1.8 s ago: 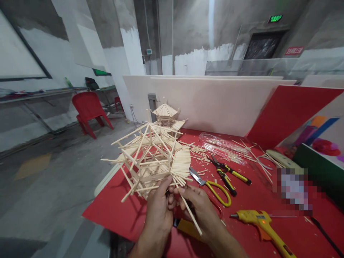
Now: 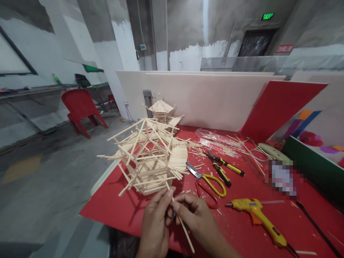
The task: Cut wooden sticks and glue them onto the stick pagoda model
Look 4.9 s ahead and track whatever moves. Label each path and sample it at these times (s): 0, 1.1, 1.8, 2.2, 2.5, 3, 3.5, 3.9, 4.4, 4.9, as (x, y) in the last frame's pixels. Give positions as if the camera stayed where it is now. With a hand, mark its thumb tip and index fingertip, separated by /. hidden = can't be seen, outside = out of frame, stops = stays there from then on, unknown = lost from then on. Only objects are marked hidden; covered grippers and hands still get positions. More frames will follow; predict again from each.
thin wooden stick: (180, 218) (175, 219) (180, 211) (179, 197) (176, 199) (188, 214) (199, 210) (185, 204) (182, 199) (182, 200)
left hand: (175, 192)/(173, 196) (171, 193)/(170, 190) (173, 183)/(174, 190) (170, 175)/(168, 185) (169, 174)/(165, 184) (173, 206)/(169, 207) (206, 246)/(200, 249) (164, 186)/(167, 189) (170, 172)/(168, 183) (170, 172)/(168, 180)
right hand: (171, 201)/(168, 210) (170, 206)/(164, 217) (174, 201)/(167, 211) (172, 187)/(172, 202) (169, 188)/(165, 202) (203, 207)/(190, 208) (201, 218)/(196, 231) (176, 191)/(173, 206) (173, 184)/(169, 197) (172, 181)/(169, 195)

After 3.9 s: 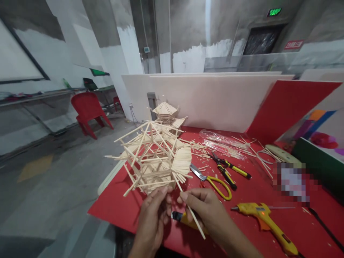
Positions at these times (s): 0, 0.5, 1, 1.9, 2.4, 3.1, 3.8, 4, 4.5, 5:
thin wooden stick: (190, 206) (186, 201) (187, 201) (187, 200) (187, 201) (185, 217) (204, 188) (206, 176) (209, 164) (213, 159)
black and yellow snips: (226, 169) (226, 169) (226, 169) (226, 169) (226, 169) (226, 169) (226, 169) (223, 164) (243, 159) (240, 187)
left hand: (169, 188)/(171, 190) (174, 174)/(173, 184) (175, 174)/(173, 182) (174, 175)/(173, 183) (175, 175)/(174, 183) (184, 216)/(181, 204) (200, 195)/(200, 198) (205, 182)/(202, 186) (209, 171)/(206, 174) (213, 167)/(209, 170)
right hand: (180, 192)/(177, 208) (177, 186)/(173, 198) (177, 183)/(173, 197) (176, 185)/(173, 194) (176, 184)/(173, 195) (192, 224)/(196, 238) (224, 172)/(221, 167) (226, 170)/(232, 163) (241, 156)/(235, 162) (244, 203)/(231, 180)

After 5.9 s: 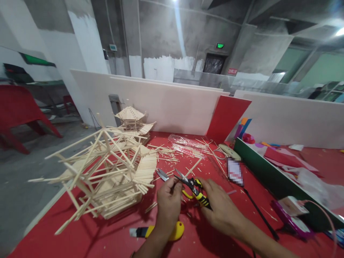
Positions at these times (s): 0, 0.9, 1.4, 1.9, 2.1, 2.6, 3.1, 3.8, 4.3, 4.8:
thin wooden stick: (188, 173) (186, 172) (176, 184) (166, 210) (162, 230) (140, 230) (134, 200) (136, 195) (133, 191) (133, 189)
black and yellow snips: (198, 191) (197, 190) (205, 202) (193, 173) (194, 177) stops
left hand: (182, 182)/(185, 188) (183, 180)/(184, 191) (180, 183)/(182, 188) (168, 213)/(166, 215) (161, 228)/(160, 237) (138, 225)/(140, 225) (134, 191)/(132, 201) (138, 189)/(133, 197) stops
right hand: (202, 204)/(196, 182) (204, 203)/(194, 186) (216, 216)/(204, 214) (195, 177)/(194, 170) (175, 219)/(172, 210) (145, 232)/(139, 233) (143, 207)/(137, 202) (149, 206)/(146, 200) (155, 208)/(151, 207) (148, 208)/(145, 204)

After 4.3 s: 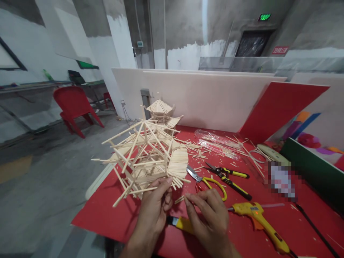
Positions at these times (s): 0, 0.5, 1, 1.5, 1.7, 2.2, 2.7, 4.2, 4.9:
thin wooden stick: (168, 179) (168, 178) (167, 178) (167, 182) (166, 181) (166, 183) (176, 215) (193, 214) (192, 216)
yellow utility knife: (184, 224) (184, 224) (184, 224) (184, 224) (184, 224) (184, 224) (182, 221) (208, 231) (207, 234)
left hand: (175, 179)/(168, 184) (175, 179)/(169, 184) (173, 180)/(168, 181) (171, 184)/(163, 180) (171, 185)/(163, 180) (170, 186)/(164, 183) (180, 219)/(179, 217) (197, 221)/(197, 218) (200, 221)/(198, 226)
right hand: (190, 200)/(187, 198) (183, 198)/(181, 194) (192, 202)/(188, 200) (204, 201)/(200, 198) (208, 196)/(204, 193) (213, 190)/(209, 185) (188, 231)/(186, 214) (217, 237)/(209, 217) (215, 240)/(207, 222)

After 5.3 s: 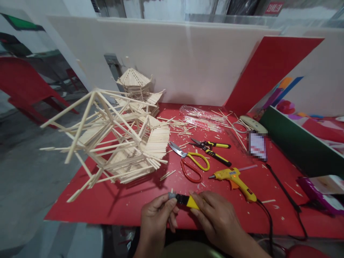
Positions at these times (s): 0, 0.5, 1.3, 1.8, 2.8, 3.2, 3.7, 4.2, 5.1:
yellow utility knife: (190, 201) (190, 200) (190, 200) (185, 199) (184, 197) (185, 197) (184, 197) (184, 197) (188, 195)
left hand: (176, 198)/(177, 205) (177, 196)/(178, 199) (175, 196)/(177, 199) (167, 195)/(172, 199) (167, 196)/(171, 199) (168, 197)/(172, 199) (168, 198)/(172, 200) (169, 195)/(173, 202) (167, 194)/(173, 199)
right hand: (195, 211)/(189, 195) (195, 210)/(189, 195) (195, 208)/(189, 195) (195, 206)/(186, 193) (196, 206)/(186, 192) (199, 208)/(185, 193) (196, 205)/(185, 194) (198, 207)/(185, 194) (193, 199)/(185, 188)

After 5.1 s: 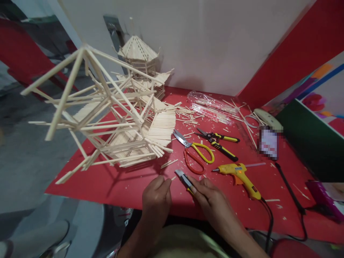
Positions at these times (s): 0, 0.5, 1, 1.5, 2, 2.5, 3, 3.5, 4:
left hand: (167, 182)/(172, 187) (168, 178)/(171, 175) (169, 178)/(172, 181) stops
right hand: (193, 189)/(186, 177) (196, 193)/(192, 184) (193, 190)/(190, 178) (190, 187)/(187, 177) (190, 188)/(185, 178) (190, 188)/(184, 178) (188, 185)/(186, 180) (190, 187)/(184, 177) (189, 187)/(190, 185)

